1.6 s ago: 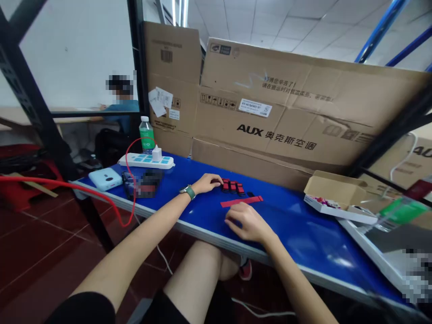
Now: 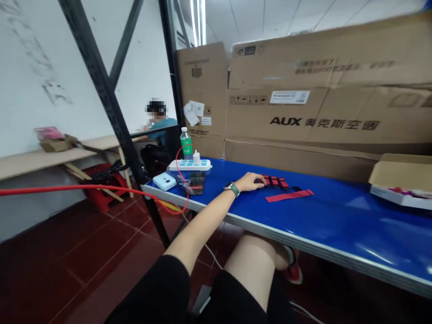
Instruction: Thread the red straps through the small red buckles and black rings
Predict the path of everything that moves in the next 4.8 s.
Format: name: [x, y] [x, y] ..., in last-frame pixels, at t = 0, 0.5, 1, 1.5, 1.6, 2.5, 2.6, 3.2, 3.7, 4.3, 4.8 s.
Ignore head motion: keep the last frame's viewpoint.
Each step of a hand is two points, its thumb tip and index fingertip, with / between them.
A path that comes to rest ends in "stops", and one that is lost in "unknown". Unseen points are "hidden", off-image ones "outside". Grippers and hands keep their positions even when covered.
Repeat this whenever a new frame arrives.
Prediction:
red strap: [289, 195] [289, 195] [289, 195] [293, 197] [296, 201] [286, 193] [287, 191] [288, 194] [287, 194] [278, 192] [270, 185]
small black ring: [260, 182] [258, 181] [256, 183] [256, 183] [255, 183] [268, 181] [268, 181] [268, 182] [266, 181] [271, 181] [273, 181]

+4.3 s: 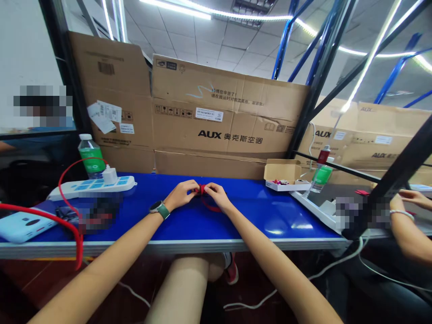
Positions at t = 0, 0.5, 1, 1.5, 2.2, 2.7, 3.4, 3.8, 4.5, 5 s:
red strap: [206, 200] [199, 194] [198, 195] [197, 193] [201, 190] [203, 190] [204, 192] [204, 189] [195, 188] [195, 203]
left hand: [197, 192]/[199, 194] [198, 193]/[201, 194] [198, 193]/[201, 193] [199, 191]/[201, 192] [198, 189]/[198, 189] [198, 189]/[200, 190] [197, 188]/[197, 188] [197, 190]/[197, 191] [188, 185]/[189, 186] [201, 193]/[201, 194]
right hand: [204, 188]/[205, 191] [210, 183]/[207, 187] [204, 192]/[204, 182] [206, 191]/[204, 188] [203, 191]/[201, 192] [203, 189]/[201, 189] [208, 184]/[208, 181] [205, 195]/[207, 183] [208, 192]/[210, 189] [205, 194]/[202, 193]

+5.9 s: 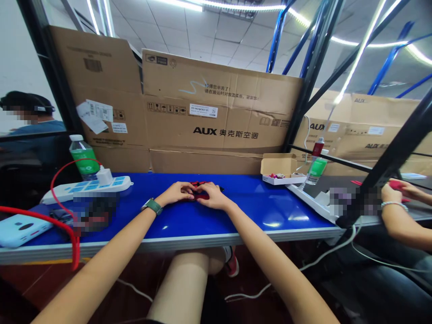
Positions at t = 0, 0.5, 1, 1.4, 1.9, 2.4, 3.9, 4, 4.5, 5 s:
red strap: [196, 195] [192, 202] [192, 202] [192, 202] [192, 202] [197, 201] [197, 190] [198, 190] [204, 192] [202, 187]
small black ring: hidden hidden hidden [207, 182] [199, 187] [208, 185] [203, 191] [202, 191] [193, 194] [200, 188]
left hand: [194, 199]/[196, 191] [193, 199]/[192, 197] [195, 193]/[192, 197] [197, 196]/[197, 194] [198, 195]/[198, 182] [199, 205]/[200, 200] [202, 196]/[200, 190] [202, 199]/[199, 193] [197, 200]/[196, 194] [199, 188]/[199, 186]
right hand: [201, 200]/[197, 192] [212, 186]/[208, 185] [223, 189]/[220, 185] [207, 185]/[207, 181] [200, 189]/[206, 184] [206, 185]/[207, 181] [201, 192]/[203, 192] [201, 194]/[203, 193] [217, 183]/[219, 184] [202, 190]/[203, 186]

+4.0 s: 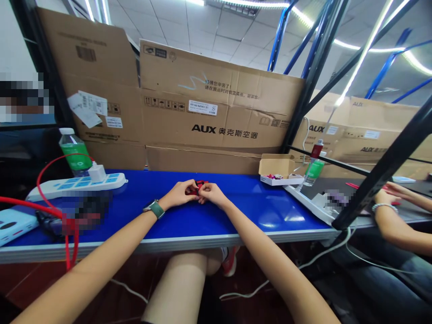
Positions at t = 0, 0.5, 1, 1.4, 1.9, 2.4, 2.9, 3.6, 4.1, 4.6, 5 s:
red strap: [196, 190] [202, 193] [200, 187] [196, 186] [197, 184] [193, 187] [194, 189] [197, 186] [201, 182] [198, 181] [197, 183]
small black ring: [200, 191] [191, 194] [197, 187] [196, 185] [195, 185] [195, 184] [195, 184] [196, 184] [198, 184] hidden hidden
left hand: [200, 198]/[196, 192] [194, 200]/[193, 193] [196, 187]/[196, 185] [194, 184]/[193, 184] [196, 186]/[194, 187] [194, 183]/[196, 185] [193, 186]/[192, 187] [194, 184]/[192, 178] [197, 188]/[197, 183] [197, 185]/[197, 180] [197, 188]/[195, 183]
right hand: [198, 193]/[200, 193] [215, 183]/[217, 184] [199, 189]/[201, 185] [201, 187]/[197, 185] [198, 189]/[196, 190] [200, 188]/[198, 190] [196, 187]/[197, 189] [198, 187]/[199, 180] [199, 186]/[200, 177] [199, 182]/[198, 181] [199, 184]/[198, 184]

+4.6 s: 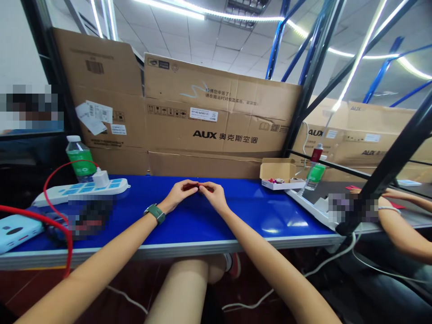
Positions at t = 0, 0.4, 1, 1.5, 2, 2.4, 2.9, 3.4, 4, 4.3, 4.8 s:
red strap: [198, 185] [197, 187] [198, 188] [198, 189] [199, 190] [199, 192] [200, 192] [200, 195] [198, 194] [201, 193] [200, 191]
left hand: [198, 189]/[198, 184] [198, 192]/[196, 188] [198, 190]/[198, 189] [198, 192]/[195, 187] [196, 187]/[198, 188] [196, 191]/[200, 188] [196, 189]/[199, 187] [197, 191]/[197, 192] stops
right hand: [200, 187]/[199, 185] [200, 188]/[199, 188] [200, 191]/[199, 190] [199, 191]/[201, 189] [203, 187]/[207, 182] [203, 186]/[202, 187] [204, 185]/[204, 184] [203, 186]/[203, 187] [201, 192]/[200, 186] [202, 188]/[198, 190] [201, 187]/[199, 186]

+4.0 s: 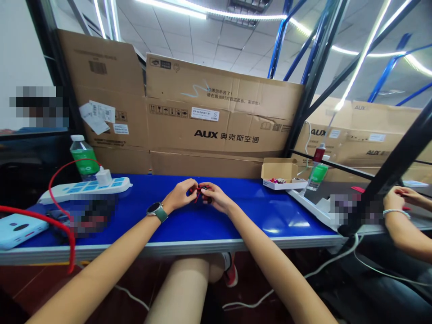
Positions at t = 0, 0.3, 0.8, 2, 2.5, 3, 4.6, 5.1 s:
red strap: [198, 193] [202, 191] [201, 190] [175, 187] [182, 186] [182, 189] [185, 192] [187, 192]
small black ring: [203, 192] [203, 192] hidden [175, 190] [180, 190] hidden [185, 195] [186, 195]
left hand: [195, 190]/[197, 190] [197, 192]/[199, 191] [197, 188]/[197, 191] [171, 190]/[180, 184] [182, 187]/[186, 180] [178, 190]/[183, 189] [192, 199]/[194, 185] [182, 195]/[179, 185]
right hand: [202, 190]/[201, 184] [203, 186]/[199, 189] [202, 186]/[200, 185] [215, 189]/[210, 183] [209, 193]/[207, 185] [209, 192]/[206, 188] [202, 195]/[200, 185] [213, 193]/[215, 187]

